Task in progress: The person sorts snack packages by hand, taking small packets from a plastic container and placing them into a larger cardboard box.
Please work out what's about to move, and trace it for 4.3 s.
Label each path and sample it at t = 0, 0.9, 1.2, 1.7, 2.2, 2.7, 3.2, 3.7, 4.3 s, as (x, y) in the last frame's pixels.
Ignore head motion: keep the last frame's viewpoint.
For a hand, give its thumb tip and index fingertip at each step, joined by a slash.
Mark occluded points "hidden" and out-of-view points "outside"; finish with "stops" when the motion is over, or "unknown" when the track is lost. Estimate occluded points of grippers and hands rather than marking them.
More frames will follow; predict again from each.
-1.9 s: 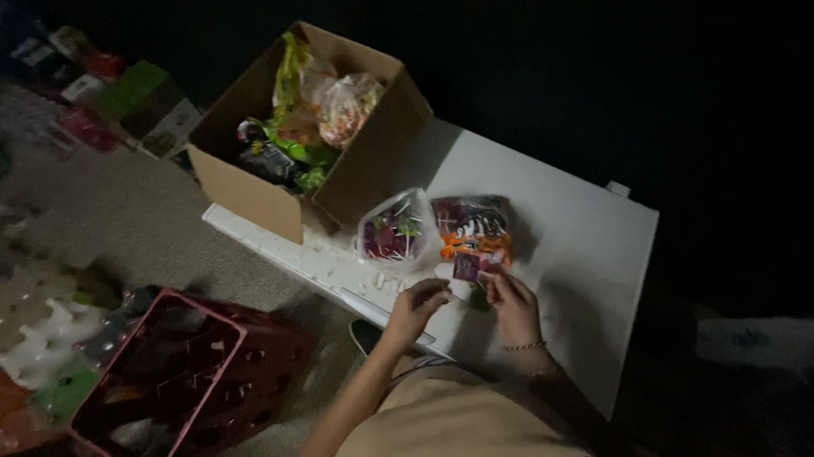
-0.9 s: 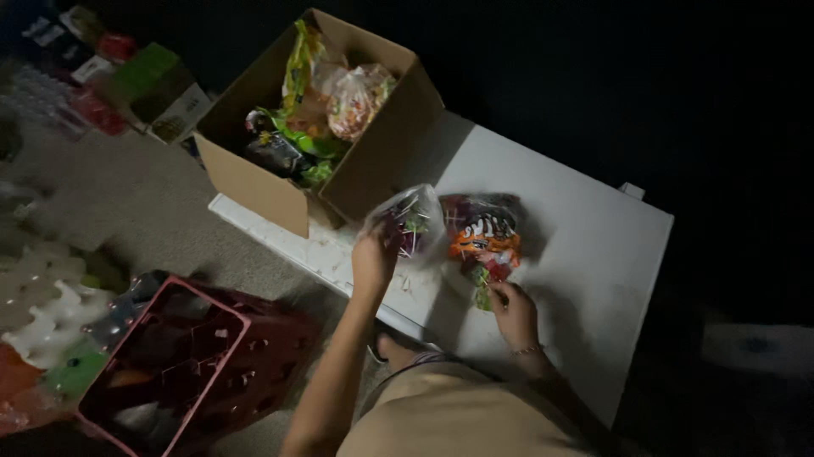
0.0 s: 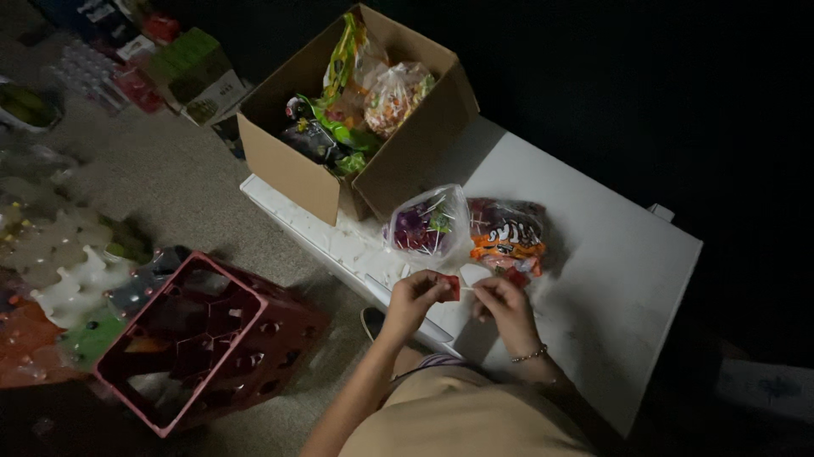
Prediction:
red wrapped lollipop: (449, 288) (424, 222) (424, 222) (424, 222) (424, 222) (424, 222) (424, 222) hidden hidden
red wrapped lollipop: hidden hidden (517, 281) (522, 281) (450, 289) (437, 300) (432, 296) (422, 223) (422, 223)
left hand: (453, 286)/(451, 282) (394, 279)/(401, 279) (420, 279)/(426, 281) (417, 287)/(425, 287) (442, 290)/(440, 286) (425, 291)/(430, 283) (424, 286)/(423, 281) (390, 279)/(389, 271) (420, 283)/(422, 277)
right hand: (477, 291)/(475, 291) (484, 252)/(485, 250) (519, 294)/(522, 292) (545, 297)/(546, 298) (478, 309)/(479, 305) (469, 310)/(472, 305) (468, 296)/(467, 291) (461, 242)/(463, 239) (516, 297)/(521, 298)

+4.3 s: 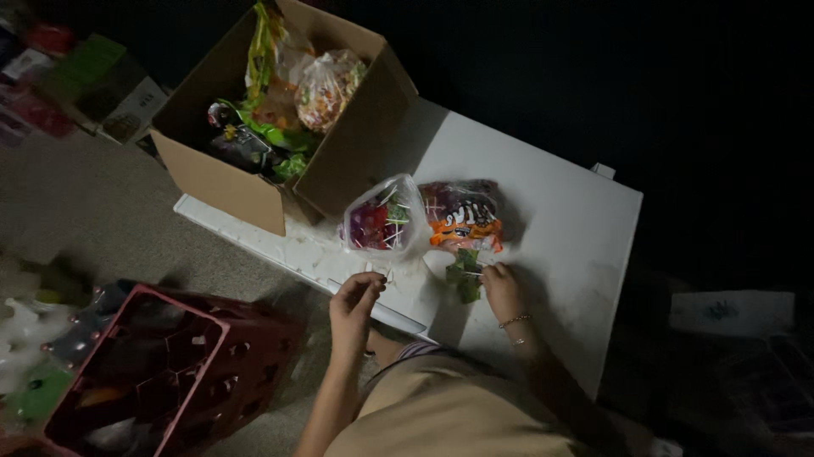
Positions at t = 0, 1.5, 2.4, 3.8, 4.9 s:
green wrapped lollipop: (459, 273) (383, 221) (391, 214) (391, 214) hidden
purple wrapped lollipop: hidden hidden (472, 277) (391, 291) (368, 230)
left hand: (380, 284)/(381, 277) (369, 285)/(371, 280) (382, 282)/(386, 281) (378, 300)/(382, 282) (348, 287)/(346, 272)
right hand: (480, 277)/(485, 277) (408, 240)/(416, 232) (494, 294)/(497, 290) (426, 309)/(426, 307) (405, 244)/(420, 221)

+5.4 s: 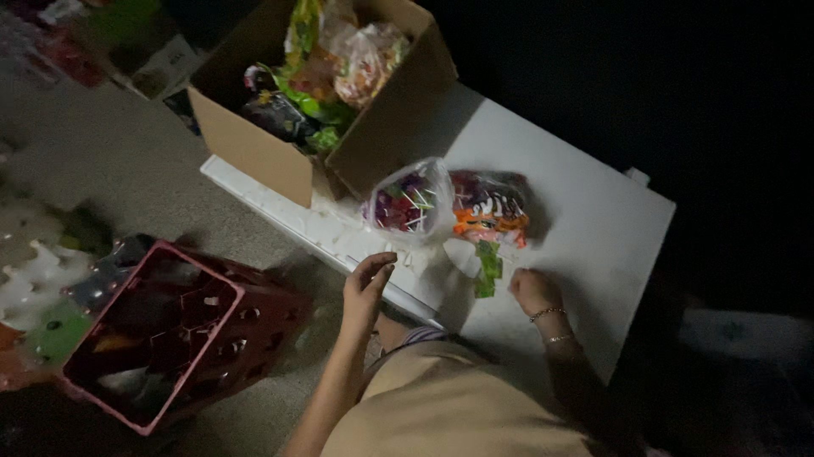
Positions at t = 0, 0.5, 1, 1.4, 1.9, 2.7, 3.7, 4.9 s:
green wrapped lollipop: (485, 287) (489, 277) (423, 288) (422, 290) (409, 197) (409, 197) hidden hidden
green wrapped lollipop: (491, 268) (491, 268) hidden hidden hidden (491, 267) (416, 218) (416, 190)
left hand: (391, 266)/(393, 256) (402, 274)/(407, 266) (427, 294)/(420, 276) (419, 289)/(420, 285) (372, 261)/(385, 261) (416, 272)/(424, 272) (371, 263)/(384, 269) (413, 281)/(416, 282)
right hand: (512, 288)/(514, 290) (497, 283)/(503, 283) (449, 291)/(449, 290) (461, 290)/(458, 289) (432, 231)/(442, 224) (508, 269)/(514, 272) (449, 229)/(453, 224) (481, 264)/(482, 259)

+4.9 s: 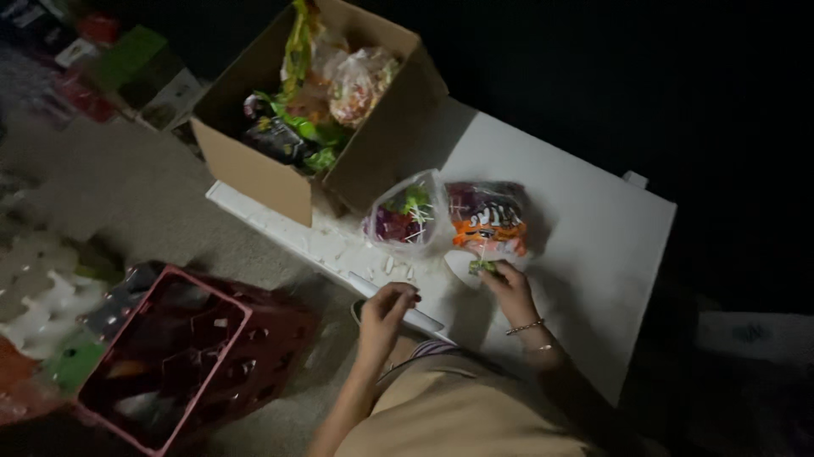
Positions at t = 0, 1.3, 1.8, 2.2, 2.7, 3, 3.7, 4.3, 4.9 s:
orange and clear lollipop bag: (488, 220) (488, 220) (488, 220) (488, 220) (485, 200) (479, 202) (476, 198) (489, 194) (489, 193)
green wrapped lollipop: (481, 267) (408, 307) (398, 209) stops
left hand: (413, 292)/(416, 293) (396, 286)/(400, 289) (387, 286)/(392, 290) (391, 285)/(399, 287) (384, 287)/(393, 292) (394, 290)/(401, 294) (400, 292)/(408, 293) (400, 295)/(406, 296) (409, 294)/(415, 296)
right hand: (481, 272)/(482, 267) (442, 306)/(439, 304) (424, 254)/(432, 238) (474, 252)/(469, 242) (496, 219)/(490, 217) (475, 241)/(481, 223) (488, 211)/(486, 217) (496, 223)/(504, 198) (515, 199)/(507, 195)

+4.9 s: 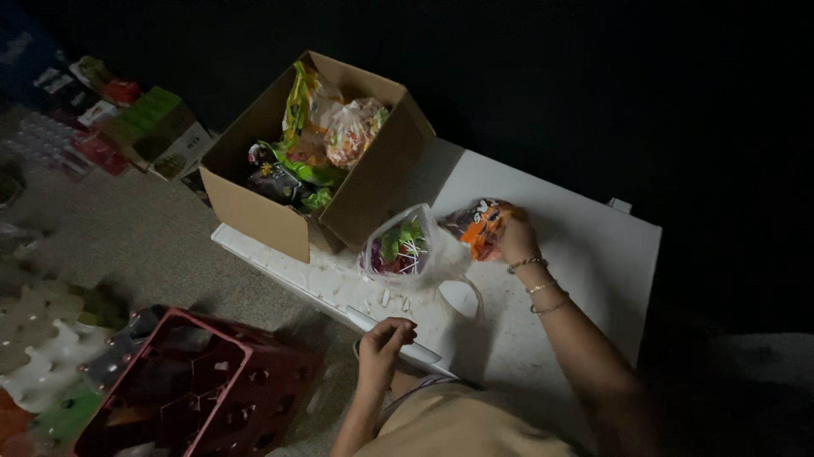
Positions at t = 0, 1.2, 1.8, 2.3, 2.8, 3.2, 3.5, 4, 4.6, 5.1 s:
purple wrapped lollipop: hidden (481, 292) (457, 286) (417, 296) (411, 303) (407, 306) (408, 308) (384, 258) hidden hidden
red wrapped lollipop: hidden hidden hidden (480, 291) (480, 291) (480, 291) (480, 291) (481, 291) (482, 291) (442, 289)
left hand: (406, 325)/(412, 327) (411, 329)/(416, 334) (436, 306)/(424, 286) (416, 298)/(414, 300) (406, 298)/(409, 302) (407, 304)/(408, 306) (396, 303)/(408, 305) (377, 309)/(388, 303) (394, 308)/(405, 303) (411, 321)/(399, 297)
right hand: (506, 231)/(498, 227) (507, 302)/(509, 305) (481, 303)/(478, 303) (494, 292)/(509, 281) (452, 318)/(449, 305) (447, 327)/(445, 323) (450, 323)/(447, 327) (424, 265)/(432, 251) (515, 301)/(517, 289) (470, 305)/(466, 306)

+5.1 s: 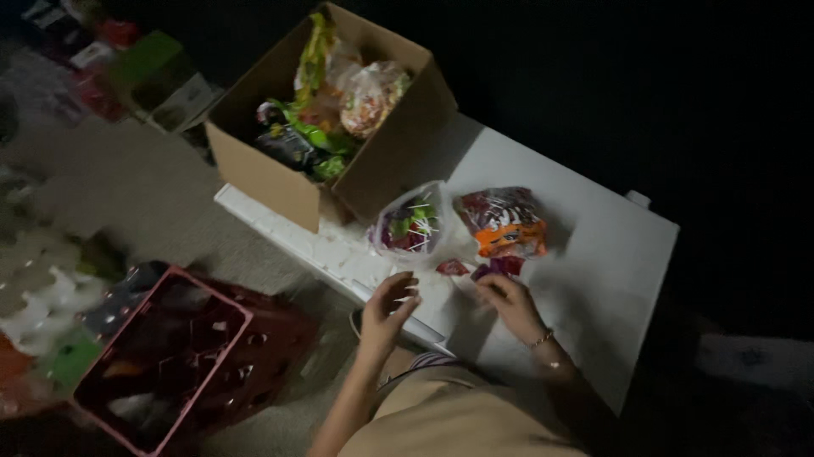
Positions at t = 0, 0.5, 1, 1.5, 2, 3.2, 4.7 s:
red wrapped lollipop: (452, 268) (406, 281) (404, 234) hidden hidden hidden hidden
purple wrapped lollipop: (485, 272) (485, 272) (485, 272) (485, 272) (489, 270) (416, 275) hidden
purple wrapped lollipop: hidden (497, 274) (497, 274) (497, 274) (497, 274) (497, 274) (481, 276)
left hand: (422, 300)/(410, 274) (408, 289)/(411, 310) (384, 283)/(405, 315) (383, 280)/(400, 309) (391, 283)/(408, 312) (417, 304)/(412, 288) (412, 300)/(417, 295)
right hand: (480, 288)/(476, 288) (434, 304)/(432, 313) (428, 244)/(434, 245) (531, 279)/(530, 280) (506, 282)/(510, 274) (441, 305)/(440, 316) (510, 292)/(512, 291)

